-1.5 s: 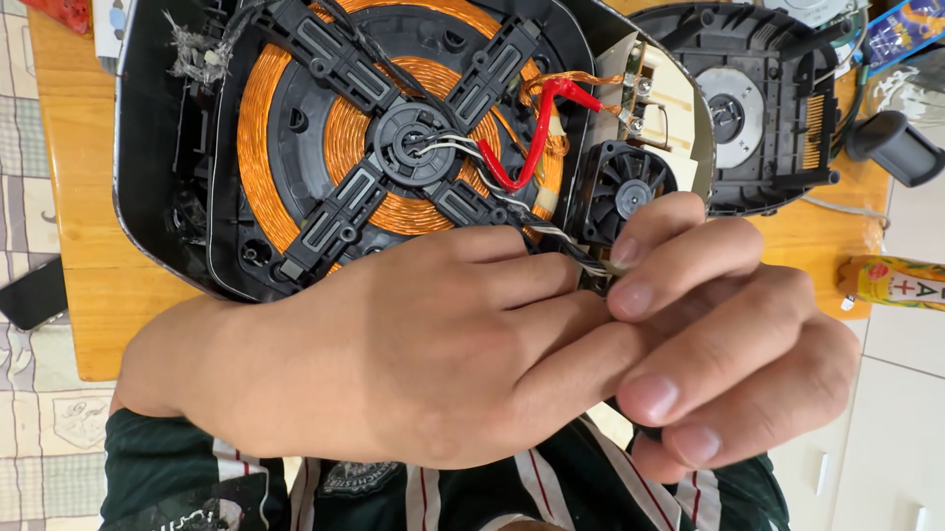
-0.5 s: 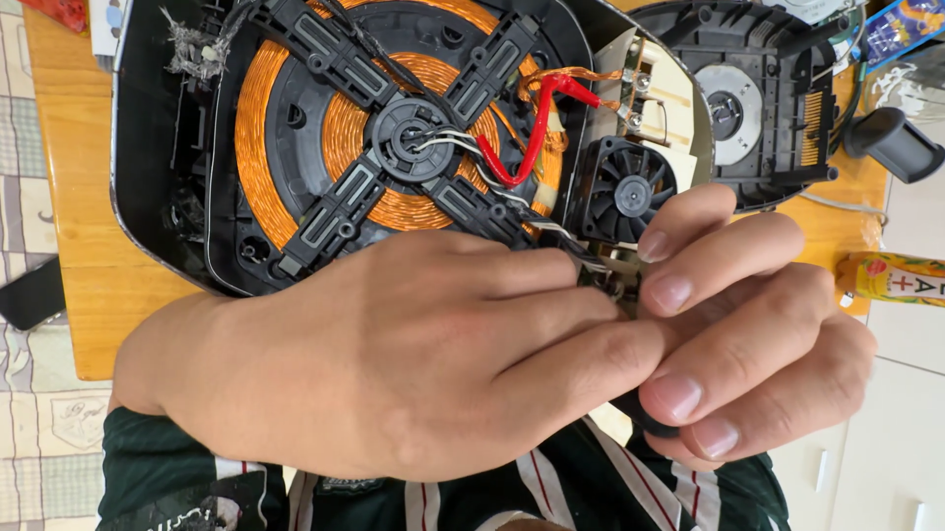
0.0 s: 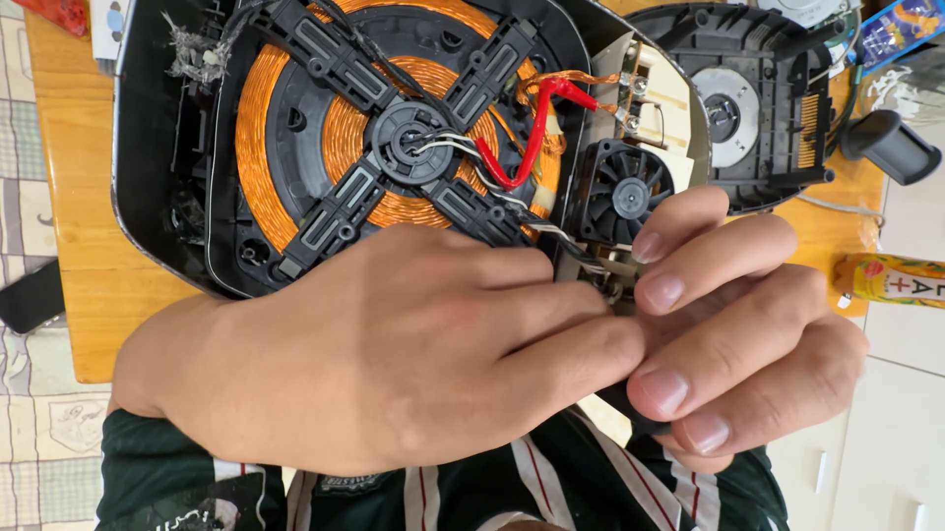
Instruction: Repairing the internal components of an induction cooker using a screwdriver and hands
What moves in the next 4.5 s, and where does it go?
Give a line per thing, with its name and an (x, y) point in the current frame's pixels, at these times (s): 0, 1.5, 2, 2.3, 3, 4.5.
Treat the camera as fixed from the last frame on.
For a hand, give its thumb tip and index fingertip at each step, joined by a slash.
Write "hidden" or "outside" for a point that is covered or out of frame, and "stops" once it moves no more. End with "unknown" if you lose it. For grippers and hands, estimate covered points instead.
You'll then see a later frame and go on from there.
black-handled screwdriver: (620, 398) (607, 361) (605, 364) (624, 383) (589, 374) (586, 362)
left hand: (560, 346)/(598, 342) (534, 300)/(537, 308) (536, 287)/(524, 305) (528, 288)/(512, 309) (526, 290)/(500, 316) (533, 288)/(522, 303)
right hand: (697, 437)/(698, 438) (671, 449)/(691, 437) (669, 454)/(680, 434) (667, 444)/(681, 430) (676, 438)/(677, 435) (676, 438)/(676, 423)

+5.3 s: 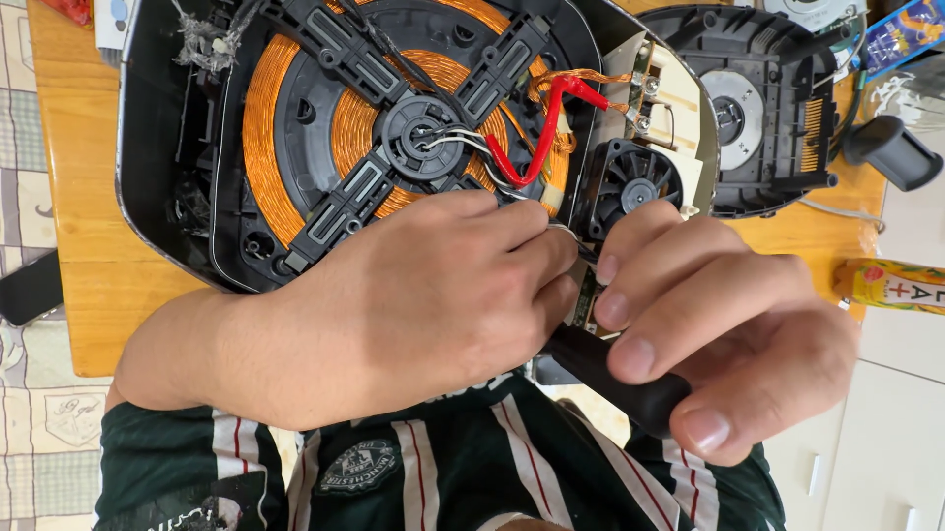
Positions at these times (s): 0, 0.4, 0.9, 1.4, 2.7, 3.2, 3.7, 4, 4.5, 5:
left hand: (538, 282)/(534, 296) (531, 290)/(510, 311) (535, 289)/(518, 307) (535, 286)/(525, 301) (529, 281)/(515, 300) (527, 278)/(517, 301) (532, 282)/(520, 298) (531, 280)/(531, 290) (537, 284)/(538, 288) (533, 280)/(525, 298)
right hand: (696, 439)/(696, 430) (675, 442)/(698, 434) (675, 442)/(705, 438) (699, 434)/(709, 436) (661, 442)/(707, 426) (673, 444)/(703, 427) (676, 445)/(708, 435) (721, 432)/(707, 428) (729, 431)/(711, 422) (713, 437)/(711, 428)

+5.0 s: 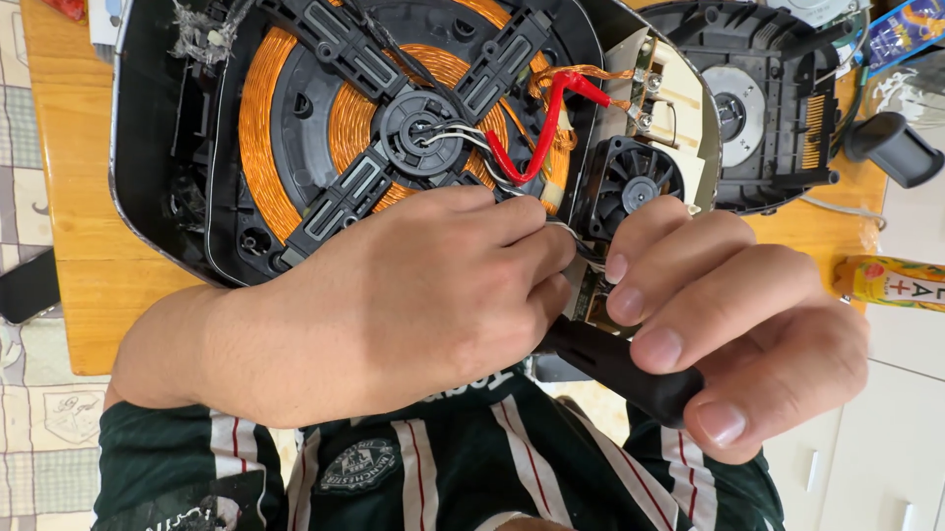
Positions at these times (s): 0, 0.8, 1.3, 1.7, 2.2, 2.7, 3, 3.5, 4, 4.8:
right hand: (713, 436)/(712, 427) (664, 437)/(710, 428) (685, 435)/(715, 429) (670, 440)/(715, 429) (672, 444)/(706, 424) (671, 435)/(699, 420) (675, 437)/(696, 417) (682, 435)/(702, 415) (683, 432)/(702, 415) (719, 423)/(709, 418)

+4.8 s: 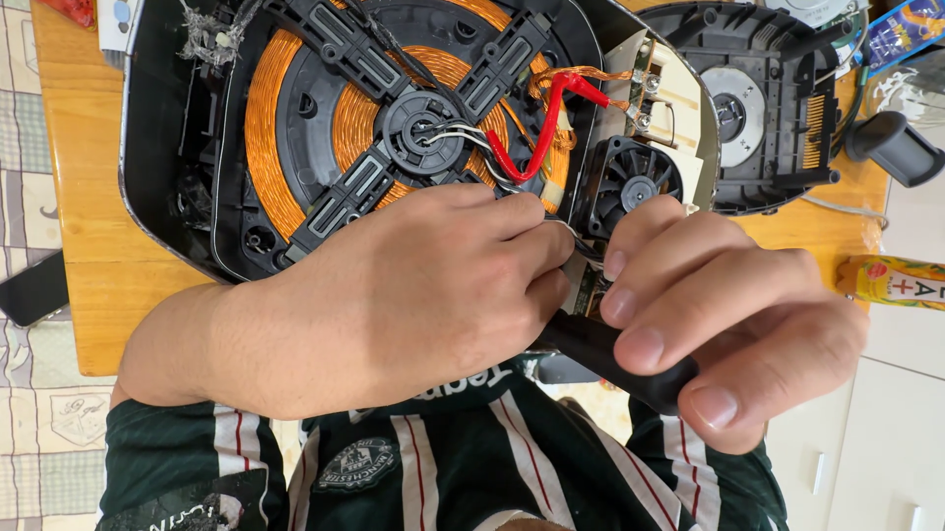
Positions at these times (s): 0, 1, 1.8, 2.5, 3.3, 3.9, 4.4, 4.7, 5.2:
right hand: (716, 416)/(706, 411) (708, 404)/(705, 398) (693, 435)/(715, 417) (672, 421)/(722, 417) (683, 433)/(713, 413) (668, 431)/(717, 419) (658, 424)/(710, 413) (681, 431)/(707, 416) (685, 436)/(711, 413)

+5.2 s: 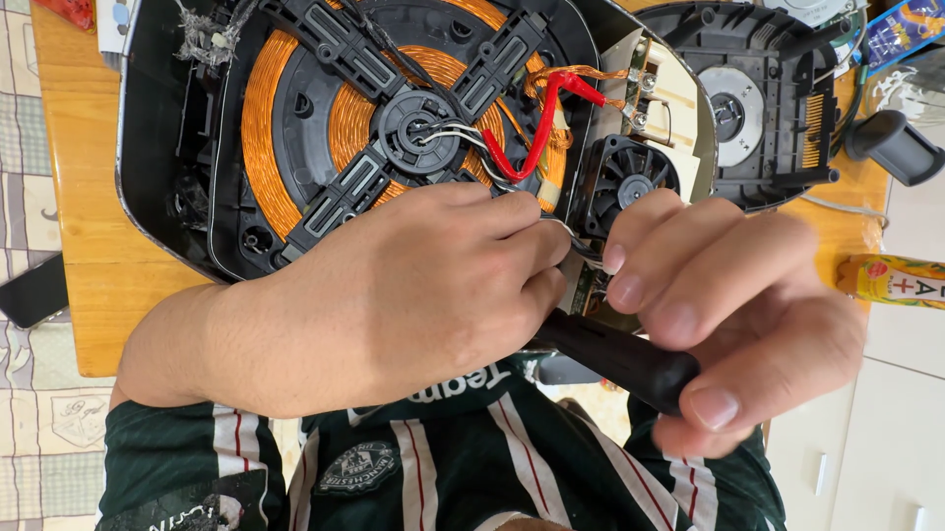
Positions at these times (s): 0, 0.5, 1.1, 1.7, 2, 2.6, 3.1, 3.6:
right hand: (682, 434)/(708, 411) (676, 434)/(711, 414) (689, 420)/(713, 417) (720, 413)/(708, 406) (680, 423)/(709, 414) (714, 419)/(697, 415) (683, 425)/(706, 416) (679, 429)/(704, 414)

